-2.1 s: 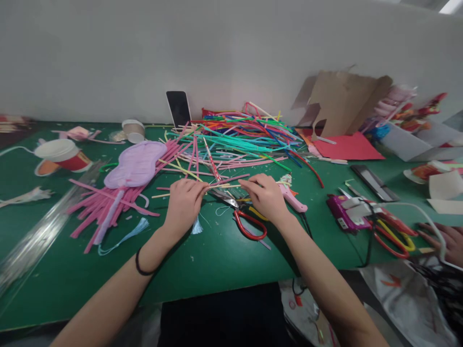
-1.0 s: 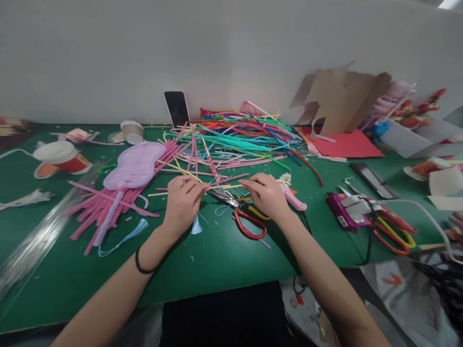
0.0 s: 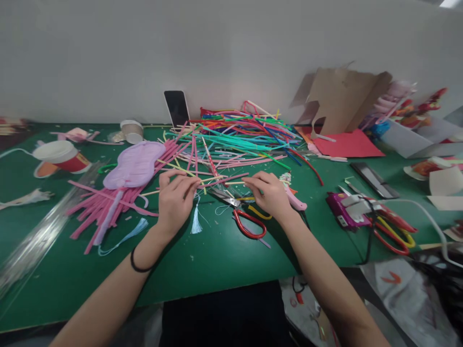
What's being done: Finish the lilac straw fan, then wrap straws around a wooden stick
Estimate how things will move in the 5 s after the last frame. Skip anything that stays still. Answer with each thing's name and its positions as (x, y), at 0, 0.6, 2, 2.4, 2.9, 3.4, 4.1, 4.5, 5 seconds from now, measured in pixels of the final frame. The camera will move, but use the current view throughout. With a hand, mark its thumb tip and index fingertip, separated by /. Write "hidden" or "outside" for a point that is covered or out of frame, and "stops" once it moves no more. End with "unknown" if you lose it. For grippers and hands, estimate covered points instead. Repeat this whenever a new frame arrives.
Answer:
long joined wooden stick: (213, 186) (215, 187) (215, 187) (215, 187) (215, 187) (214, 187) (214, 186) (216, 187) (212, 197)
left hand: (201, 186)/(203, 183) (207, 190)/(209, 186) (208, 191)/(210, 187) (207, 191)/(210, 187) (207, 191)/(210, 187) (207, 191)/(210, 187) (207, 191)/(210, 187) (208, 191)/(211, 187) (205, 199)/(207, 199)
right hand: (249, 185)/(243, 183) (245, 187)/(242, 187) (245, 186)/(243, 188) (245, 187)/(243, 188) (245, 187)/(244, 187) (245, 186)/(244, 187) (245, 187)/(243, 187) (240, 191)/(238, 186) (234, 201)/(233, 194)

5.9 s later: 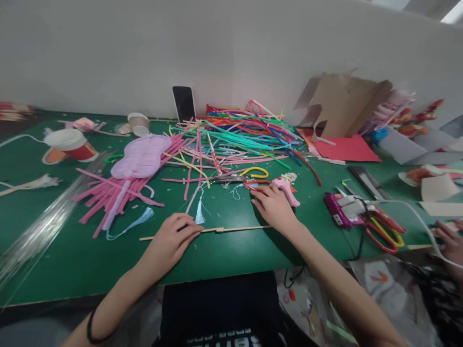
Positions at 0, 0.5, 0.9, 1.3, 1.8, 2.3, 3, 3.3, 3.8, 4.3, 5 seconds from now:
left hand: (197, 235)/(205, 231) (209, 235)/(213, 233) (210, 233)/(214, 233) (211, 233)/(214, 233) (209, 233)/(213, 234) (203, 240)/(209, 230) (211, 248)/(218, 232) (213, 249)/(219, 233) (214, 249)/(218, 233) (215, 248)/(219, 234) (207, 247)/(213, 231)
right hand: (255, 201)/(251, 194) (229, 237)/(227, 235) (226, 234)/(228, 235) (226, 233)/(228, 235) (226, 232)/(227, 234) (225, 248)/(222, 230) (222, 252)/(220, 232) (225, 250)/(220, 232) (224, 250)/(220, 233) (228, 245)/(220, 231) (221, 249)/(218, 233)

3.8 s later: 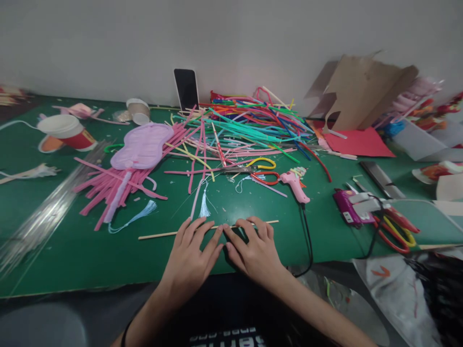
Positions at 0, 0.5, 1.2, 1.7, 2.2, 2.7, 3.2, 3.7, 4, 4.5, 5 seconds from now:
right hand: (229, 246)/(225, 228) (233, 241)/(226, 226) (226, 245)/(223, 228) (234, 233)/(226, 224) (224, 228)/(223, 229) (224, 232)/(221, 225) (226, 228)/(222, 221) (228, 228)/(221, 221) (228, 232)/(221, 221) stops

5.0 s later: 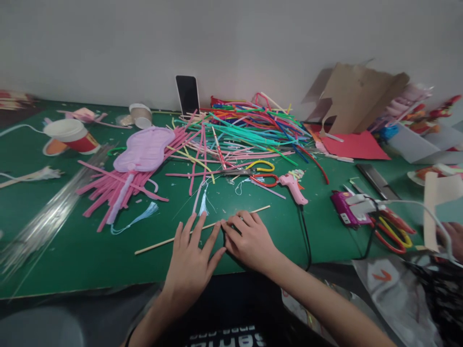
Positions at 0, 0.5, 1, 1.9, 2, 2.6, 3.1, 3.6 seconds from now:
pink hot glue gun: (292, 186) (292, 186) (292, 186) (292, 186) (291, 185) (280, 208) (253, 227) (252, 227)
left hand: (220, 247)/(221, 224) (232, 258)/(220, 226) (210, 239)/(215, 226) (220, 227)/(225, 224) (219, 227)/(225, 225) (200, 233)/(203, 228) (201, 235)/(202, 231) (201, 234)/(201, 232)
right hand: (226, 234)/(221, 223) (226, 235)/(219, 224) (235, 222)/(227, 212) (285, 192)/(301, 187) (285, 190)/(300, 185) (281, 213)/(274, 218) (251, 241)/(255, 243) (253, 242)/(258, 243)

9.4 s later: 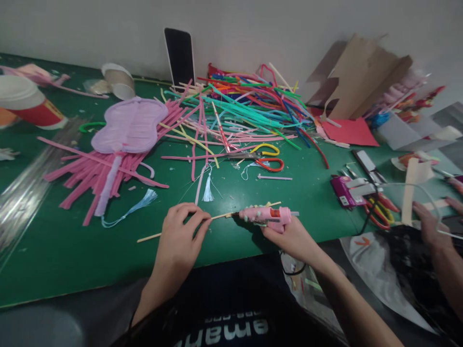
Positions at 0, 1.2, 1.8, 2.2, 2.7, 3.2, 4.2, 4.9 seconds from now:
pink hot glue gun: hidden (265, 216) (269, 215) (266, 216) (283, 203) (307, 185) (312, 189) (308, 187)

